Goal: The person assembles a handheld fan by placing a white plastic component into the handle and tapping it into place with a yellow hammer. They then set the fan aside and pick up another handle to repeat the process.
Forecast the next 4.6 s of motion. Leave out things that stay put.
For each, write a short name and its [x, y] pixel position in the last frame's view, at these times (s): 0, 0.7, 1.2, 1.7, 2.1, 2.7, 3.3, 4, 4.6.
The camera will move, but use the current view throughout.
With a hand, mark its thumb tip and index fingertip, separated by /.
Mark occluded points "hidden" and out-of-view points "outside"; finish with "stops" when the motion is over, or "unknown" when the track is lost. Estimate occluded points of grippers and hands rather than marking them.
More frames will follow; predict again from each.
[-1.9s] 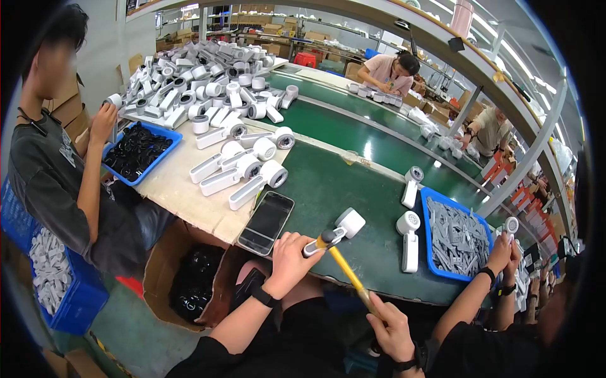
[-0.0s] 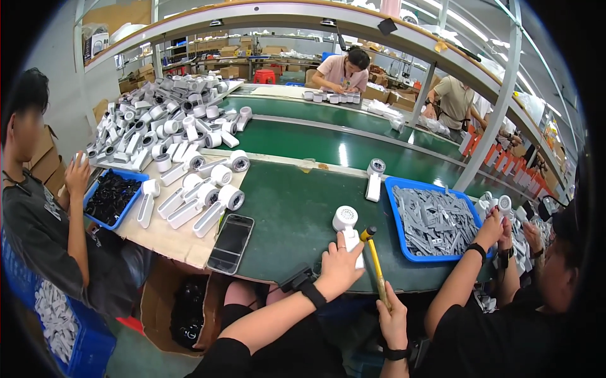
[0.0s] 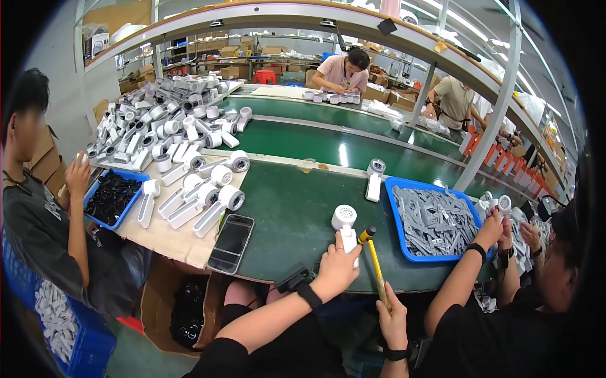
yellow hammer: [377, 267] [354, 268] [320, 274] [318, 271] [313, 269] [319, 265] [311, 275] [331, 265] [353, 257]
white handheld fan: [347, 233] [301, 245] [298, 249] [295, 249] [292, 249] [291, 250] [290, 247] [293, 250] [302, 252]
left hand: [357, 270]/[359, 245] [288, 266]/[286, 251] [288, 263]/[282, 252] [287, 262]/[278, 252] [284, 264]/[273, 256] [285, 265]/[274, 258] [286, 265]/[274, 259] [284, 266]/[274, 260] [287, 259]/[286, 246]
right hand: [379, 304]/[388, 282] [365, 316]/[371, 290] [350, 316]/[346, 292] [351, 314]/[347, 289] [343, 313]/[336, 288] [343, 314]/[337, 287] [346, 314]/[339, 288] [353, 311]/[351, 285] [365, 307]/[370, 281]

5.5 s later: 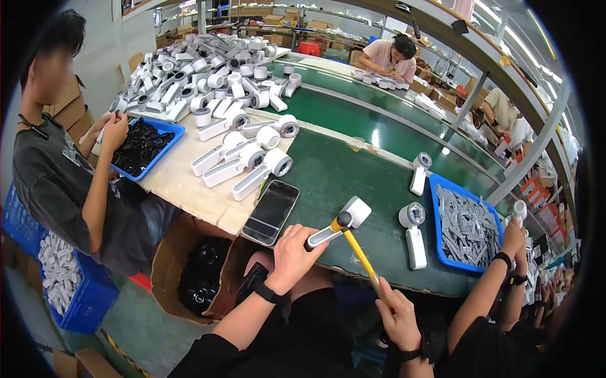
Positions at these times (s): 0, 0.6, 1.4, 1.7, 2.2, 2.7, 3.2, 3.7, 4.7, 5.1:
yellow hammer: [363, 258] [349, 264] [434, 249] [434, 270] [406, 268] [397, 266] [379, 260] [375, 260] [380, 260] [381, 264]
white handheld fan: [340, 225] [341, 225] [309, 194] [179, 141] [179, 157] stops
white handheld fan: [414, 233] [414, 233] [414, 233] [414, 233] [390, 229] [374, 230] [364, 231] stops
left hand: [324, 243]/[317, 236] [322, 243]/[314, 236] [295, 218]/[285, 203] [176, 157]/[166, 150] [326, 219]/[321, 189] [352, 246]/[351, 234] [344, 243]/[341, 233] [341, 246]/[334, 233] stops
right hand: [379, 303]/[381, 278] [377, 311]/[377, 285] [428, 289]/[442, 267] [425, 304]/[438, 286] [400, 305]/[413, 285] [393, 312]/[406, 289] [391, 307]/[397, 282] [388, 309]/[395, 282] [390, 311]/[397, 285] [395, 310]/[400, 284]

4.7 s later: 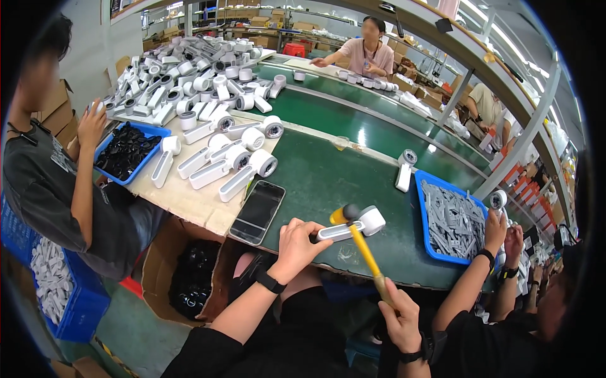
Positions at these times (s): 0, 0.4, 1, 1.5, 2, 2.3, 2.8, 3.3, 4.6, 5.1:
yellow hammer: [367, 255] [370, 259] [386, 255] [391, 249] [356, 248] [357, 252] [334, 267] [367, 248] [404, 253] [388, 256]
white handheld fan: [352, 228] [351, 228] [352, 228] [342, 224] [335, 224] [335, 227] [337, 224] [334, 224] [168, 159] [168, 159]
white handheld fan: hidden hidden hidden hidden hidden hidden [394, 216] [394, 216] [394, 216] [377, 218]
left hand: [330, 243]/[322, 233] [327, 244]/[322, 233] [329, 243]/[323, 233] [313, 225]/[325, 226] [317, 242]/[312, 233] [316, 244]/[310, 235] [316, 242]/[306, 237] [318, 242]/[310, 234] [295, 210]/[288, 184] [348, 236]/[348, 220]
right hand: [380, 305]/[386, 279] [385, 304]/[389, 279] [394, 300]/[402, 274] [396, 302]/[406, 276] [376, 296]/[377, 271] [376, 298]/[379, 272] [363, 311]/[361, 285] [377, 292]/[382, 267] [401, 288]/[411, 268] [382, 300]/[394, 280]

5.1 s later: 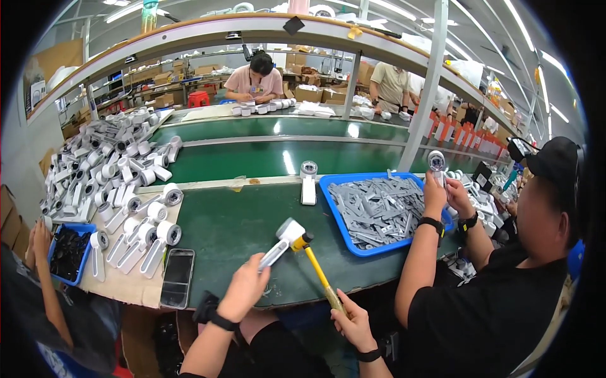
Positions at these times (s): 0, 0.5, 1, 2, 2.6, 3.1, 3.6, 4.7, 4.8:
yellow hammer: [318, 271] [302, 272] [291, 274] [290, 277] [273, 292] [289, 283] [300, 276] [264, 293] [272, 286]
white handheld fan: [280, 246] [260, 262] [258, 257] [253, 264] [253, 260] [253, 262] [253, 263] [250, 264] [255, 262]
left hand: [267, 270]/[262, 255] [253, 282]/[244, 274] [258, 274]/[248, 271] [254, 284]/[243, 279] [254, 282]/[243, 280] [255, 282]/[246, 279] [254, 282]/[245, 278] [239, 285]/[229, 280] [239, 285]/[229, 280]
right hand: [331, 314]/[336, 291] [322, 316]/[321, 290] [321, 312]/[315, 285] [321, 322]/[313, 295] [317, 325]/[304, 302] [324, 319]/[316, 295] [330, 312]/[324, 288] [307, 324]/[300, 299] [308, 321]/[302, 296]

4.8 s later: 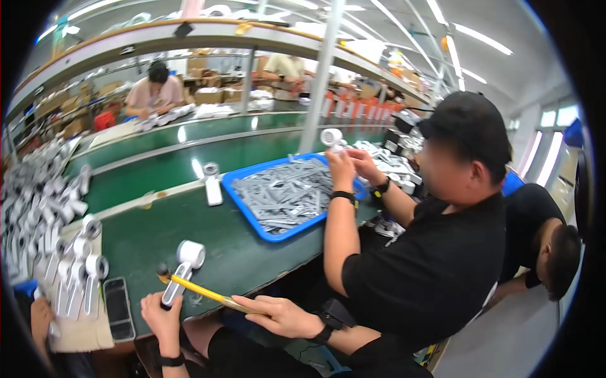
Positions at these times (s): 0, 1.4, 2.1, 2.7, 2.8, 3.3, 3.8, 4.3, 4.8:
yellow hammer: [205, 292] [206, 283] [214, 271] [231, 256] [235, 250] [228, 263] [267, 249] [273, 258] [231, 268]
white handheld fan: [183, 272] [177, 273] [177, 269] [156, 274] [119, 277] [46, 316] [50, 305] stops
white handheld fan: hidden hidden hidden [170, 190] [170, 190] [170, 190] [170, 190] [171, 232] [108, 290]
left hand: [179, 300]/[168, 297] [176, 294]/[167, 291] [178, 293]/[169, 291] [155, 292]/[150, 275] [121, 302]/[112, 284] [51, 330]/[42, 322] [254, 264]/[247, 247] [212, 278]/[201, 263] [181, 290]/[171, 285]
right hand: [252, 317]/[237, 294] [252, 310]/[235, 289] [255, 298]/[240, 277] [259, 289]/[253, 265] [263, 282]/[257, 260] [259, 297]/[252, 275] [280, 298]/[279, 271] [294, 300]/[289, 277] [272, 307]/[258, 284]

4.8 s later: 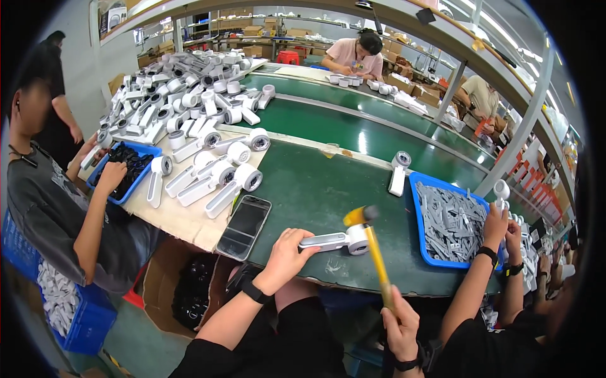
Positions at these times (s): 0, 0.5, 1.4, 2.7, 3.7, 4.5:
yellow hammer: [378, 259] [371, 261] [350, 258] [381, 260] [360, 256] [319, 279]
white handheld fan: [338, 241] [302, 250] [271, 260] [280, 263] [283, 252] [268, 249]
left hand: [317, 248]/[311, 238] [321, 249]/[315, 238] [316, 252]/[306, 241] [315, 253]/[308, 243] [305, 253]/[297, 247] [307, 252]/[296, 246]
right hand: [383, 313]/[391, 288] [381, 314]/[385, 288] [368, 314]/[370, 286] [387, 311]/[395, 286] [372, 309]/[378, 285] [351, 322]/[347, 297]

